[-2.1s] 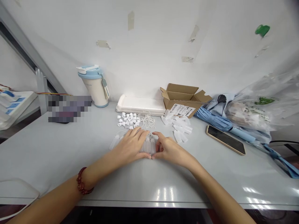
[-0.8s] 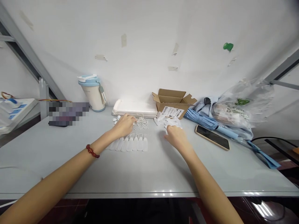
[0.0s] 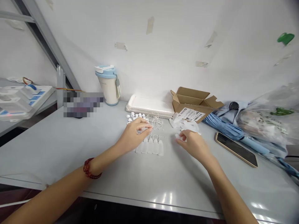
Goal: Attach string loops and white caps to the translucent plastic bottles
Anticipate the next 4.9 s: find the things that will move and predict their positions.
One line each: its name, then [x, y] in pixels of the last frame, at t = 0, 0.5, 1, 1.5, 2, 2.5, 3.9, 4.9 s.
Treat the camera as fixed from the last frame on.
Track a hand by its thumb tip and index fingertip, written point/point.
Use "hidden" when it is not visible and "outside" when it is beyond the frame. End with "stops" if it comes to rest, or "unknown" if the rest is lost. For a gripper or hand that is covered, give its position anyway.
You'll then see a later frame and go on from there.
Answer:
translucent plastic bottle: [179, 137] [166, 143] [164, 142] [164, 143] [168, 141] [168, 144] [166, 149] [166, 149]
white string loop: [144, 128] [152, 137] [153, 137] [152, 138] [166, 129] [166, 134] hidden hidden
left hand: [151, 129]/[154, 130] [158, 139]/[158, 139] [159, 142]/[159, 141] [161, 143]/[158, 144] [163, 145]/[165, 134] [165, 149]/[170, 137] [165, 156]/[165, 145] [171, 159]/[163, 144]
right hand: [180, 140]/[181, 142] [162, 143]/[164, 141] [161, 144]/[161, 141] [161, 145]/[160, 141] [168, 135]/[163, 135] [167, 137]/[162, 139] [167, 158]/[165, 149] [168, 135]/[171, 139]

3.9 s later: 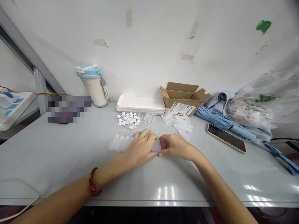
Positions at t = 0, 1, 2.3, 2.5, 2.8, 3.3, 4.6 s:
translucent plastic bottle: hidden hidden [170, 114] [166, 119] [156, 127] [154, 131] [157, 129]
white string loop: hidden hidden [153, 114] [148, 113] [148, 123] [148, 127] [150, 130]
left hand: [158, 153]/[157, 142] [163, 155]/[155, 141] [153, 112]/[155, 113] [151, 112]/[153, 112] [147, 126]/[150, 126] [148, 129]/[152, 130] [154, 136]/[155, 131]
right hand: [159, 154]/[158, 146] [160, 131]/[163, 135] [173, 116]/[169, 111] [169, 121]/[163, 116] [158, 131]/[152, 125] [156, 135]/[150, 127] [158, 133]/[155, 127]

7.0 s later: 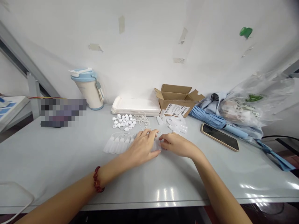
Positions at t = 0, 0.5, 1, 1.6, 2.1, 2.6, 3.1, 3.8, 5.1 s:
translucent plastic bottle: hidden hidden hidden hidden hidden [172, 127] [177, 131] [163, 128] [150, 133]
white string loop: hidden hidden hidden hidden hidden hidden [145, 119] [139, 124] [141, 128]
left hand: [158, 151]/[159, 134] [158, 151]/[160, 136] [159, 150]/[161, 137] [158, 151]/[160, 137] [145, 132]/[148, 126] [137, 128]/[145, 130] [139, 122]/[147, 119] [140, 124]/[141, 126] [146, 128]/[148, 129]
right hand: [162, 144]/[159, 145] [161, 144]/[159, 144] [161, 145]/[159, 145] [161, 144]/[160, 144] [165, 137]/[164, 139] [175, 129]/[174, 129] [179, 134]/[179, 130] [166, 131]/[163, 128] [151, 138]/[150, 134]

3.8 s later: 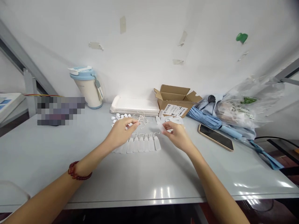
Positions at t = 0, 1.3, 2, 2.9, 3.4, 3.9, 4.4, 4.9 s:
translucent plastic bottle: [162, 128] [149, 132] [150, 134] [159, 134] [161, 142] [161, 143] stops
white string loop: [138, 123] [141, 128] [146, 128] [159, 126] hidden hidden hidden hidden
left hand: [139, 123]/[140, 126] [146, 128]/[147, 129] [148, 130]/[152, 134] [160, 138]/[163, 127] [162, 147]/[164, 132] [159, 149]/[161, 133] stops
right hand: [164, 131]/[162, 128] [150, 137]/[149, 133] [149, 138]/[150, 127] [160, 129]/[161, 129] [162, 135]/[162, 141] [162, 138]/[162, 142] stops

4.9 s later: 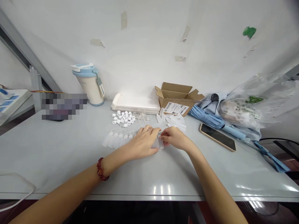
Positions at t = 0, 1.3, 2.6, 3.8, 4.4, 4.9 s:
translucent plastic bottle: [159, 118] [159, 119] [151, 124] [151, 128] [158, 131] [167, 138]
white string loop: hidden [142, 117] [142, 124] [147, 125] [158, 124] hidden
left hand: [158, 148]/[161, 133] [136, 124]/[144, 123] [147, 119]/[147, 122] [154, 127]/[151, 130] [161, 139]/[163, 127] [168, 146]/[169, 131]
right hand: [161, 138]/[162, 141] [160, 124]/[157, 122] [154, 127]/[155, 126] [151, 132]/[150, 127] [157, 125]/[157, 128] [163, 131]/[169, 139]

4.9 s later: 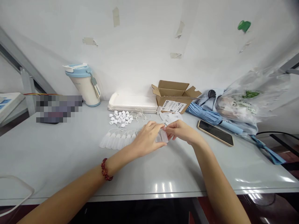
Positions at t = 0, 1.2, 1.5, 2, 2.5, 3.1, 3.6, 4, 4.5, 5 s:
translucent plastic bottle: hidden hidden hidden hidden hidden hidden hidden [170, 123] [164, 118] [146, 127]
white string loop: hidden hidden hidden hidden hidden hidden hidden hidden [145, 116] [135, 124]
left hand: [166, 144]/[166, 129] [165, 147]/[166, 138] [164, 147]/[165, 138] [164, 147]/[165, 137] [164, 146]/[166, 137] [164, 146]/[165, 137] [166, 141]/[164, 131] [147, 123]/[147, 124] [144, 119]/[149, 119] [140, 121]/[141, 121]
right hand: [161, 130]/[166, 137] [165, 136]/[167, 141] [164, 137]/[166, 141] [164, 137]/[165, 141] [164, 137]/[164, 140] [165, 137]/[164, 140] [166, 130]/[166, 136] [172, 126]/[170, 124] [166, 123]/[167, 120] [146, 130]/[145, 126]

